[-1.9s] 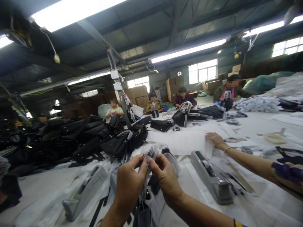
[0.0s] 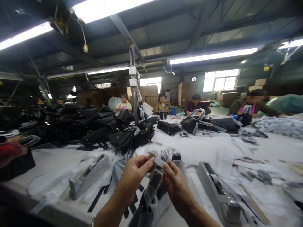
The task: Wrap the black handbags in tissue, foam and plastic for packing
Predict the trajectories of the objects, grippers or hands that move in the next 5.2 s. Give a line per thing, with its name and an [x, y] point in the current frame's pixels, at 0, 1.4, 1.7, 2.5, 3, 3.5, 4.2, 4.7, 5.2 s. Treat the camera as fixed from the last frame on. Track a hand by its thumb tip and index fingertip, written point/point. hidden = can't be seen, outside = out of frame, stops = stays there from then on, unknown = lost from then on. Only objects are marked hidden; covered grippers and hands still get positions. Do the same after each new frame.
wrapped black handbag with coiled strap: [156, 192] [154, 194] [153, 196] [157, 191] [162, 193] [163, 193] [165, 192] [161, 194] [164, 200]
small white wrapping strip: [159, 161] [159, 163] [159, 163] [155, 161] [157, 162] [156, 163] [160, 163] [158, 163] [161, 168]
left hand: [157, 158]/[160, 161] [156, 159]/[160, 163] [155, 159]/[158, 165] [157, 165]/[154, 153] [161, 163]/[155, 151] [159, 161]/[149, 148] [161, 162]/[152, 148] [165, 166]/[158, 154] [164, 166]/[161, 160]
right hand: [165, 164]/[159, 159] [165, 165]/[160, 160] [164, 165]/[158, 159] [161, 165]/[157, 161] [164, 167]/[157, 166] [162, 168]/[161, 170] [173, 170]/[167, 167] [166, 168]/[160, 167] [168, 170]/[166, 177]

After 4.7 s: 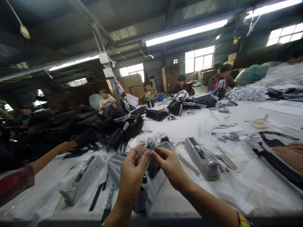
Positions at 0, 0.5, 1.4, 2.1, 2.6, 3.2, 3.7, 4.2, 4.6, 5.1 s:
wrapped black handbag with coiled strap: [149, 177] [151, 181] [164, 183] [158, 181] [167, 171] [162, 165] [162, 163] [159, 168] [158, 169] [150, 171]
small white wrapping strip: [143, 150] [146, 154] [155, 154] [152, 155] [147, 154] [147, 153] [148, 155] [150, 155] [155, 157] [153, 159]
piece of clear tape: hidden hidden hidden hidden hidden hidden [213, 167] [218, 169] [182, 162] [154, 159]
left hand: [149, 151]/[144, 142] [147, 152]/[147, 147] [154, 162]/[154, 154] [151, 161]/[150, 151] [151, 153]/[145, 149] [149, 153]/[144, 149] [150, 155]/[145, 150] [152, 155]/[147, 150] [156, 158]/[151, 153] [156, 164]/[152, 157]
right hand: [150, 152]/[147, 153] [152, 155]/[153, 160] [155, 156]/[155, 157] [158, 155]/[152, 153] [175, 151]/[170, 149] [211, 152]/[208, 156] [213, 168]/[216, 173] [217, 169]/[219, 175] [188, 168]/[186, 171] [155, 160]/[161, 171]

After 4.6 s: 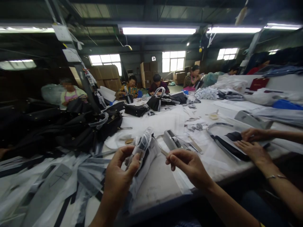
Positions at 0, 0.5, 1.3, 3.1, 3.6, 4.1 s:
wrapped black handbag with coiled strap: [142, 164] [139, 166] [136, 167] hidden [164, 120] [205, 106]
small white wrapping strip: [138, 153] [136, 155] [130, 153] hidden hidden hidden
piece of clear tape: [164, 153] [137, 155] hidden hidden hidden hidden
left hand: [139, 153]/[134, 149] [139, 159]/[134, 153] [132, 152]/[127, 150] unknown
right hand: [170, 157]/[168, 160] [138, 155]/[144, 165] [150, 152]/[146, 149] unknown

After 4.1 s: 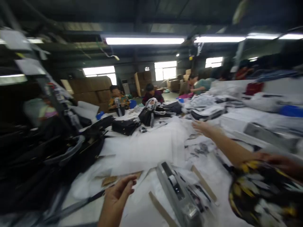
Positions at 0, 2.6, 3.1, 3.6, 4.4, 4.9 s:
black handbag with gold clasp: [148, 115] [148, 115] [148, 115] [142, 118] [115, 134] hidden
black handbag with wrapped handle: [59, 167] [108, 119] [92, 129] stops
left hand: [130, 184]/[132, 179] [117, 131]/[116, 130] [126, 166]/[128, 158] [126, 162]/[127, 155] [107, 91]/[114, 98] unknown

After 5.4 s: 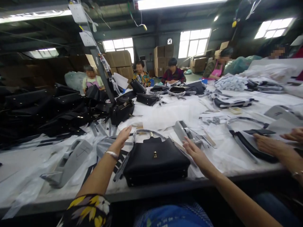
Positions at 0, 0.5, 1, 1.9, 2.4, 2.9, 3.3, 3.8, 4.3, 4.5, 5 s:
black handbag with gold clasp: [156, 161] [154, 159] [153, 159] [150, 160] [154, 159] [153, 158] [153, 160] [151, 159] [152, 160] [152, 159] [153, 157]
white foam wrapping sheet: hidden hidden hidden hidden hidden [165, 116] [150, 127] [150, 157] [150, 159] [150, 158] [153, 157]
left hand: [133, 122]/[134, 124] [146, 176]/[154, 159] [151, 175]/[157, 160] [149, 179]/[160, 169] [147, 174]/[159, 171] [147, 174]/[159, 170] [147, 178]/[159, 168] [149, 182]/[158, 171] [147, 186]/[156, 174] [155, 177]/[156, 174] [153, 165]/[152, 156]
right hand: [186, 143]/[181, 137] [173, 168]/[162, 155] [170, 172]/[161, 156] [151, 161]/[155, 161] [157, 140]/[159, 140] [164, 124]/[164, 122] [159, 136]/[157, 136] [166, 172]/[152, 160] [167, 173]/[153, 162] [167, 173]/[153, 162] [162, 166]/[155, 156]

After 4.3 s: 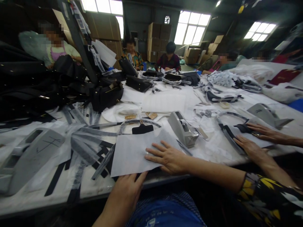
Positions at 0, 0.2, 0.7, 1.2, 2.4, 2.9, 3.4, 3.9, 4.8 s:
black handbag with gold clasp: [144, 154] [144, 154] [146, 152] [145, 153] [145, 149] [144, 138] [144, 143] [145, 144] [147, 153]
white foam wrapping sheet: [142, 153] [142, 152] [146, 151] [145, 151] [145, 149] [143, 140] [145, 145] [144, 146] [150, 153]
left hand: [138, 185]/[148, 170] [150, 178]/[149, 173] [145, 160]/[144, 150] [145, 160]/[145, 150] [138, 162]/[141, 156] [137, 140]/[136, 136] [138, 137]/[138, 136] [145, 149]/[145, 142] [147, 165]/[150, 148]
right hand: [161, 168]/[145, 157] [161, 168]/[146, 157] [157, 162]/[148, 150] [155, 166]/[147, 157] [161, 157]/[153, 153] [155, 135]/[153, 134] [155, 139]/[148, 134] [155, 139]/[148, 135] [141, 123]/[141, 119]

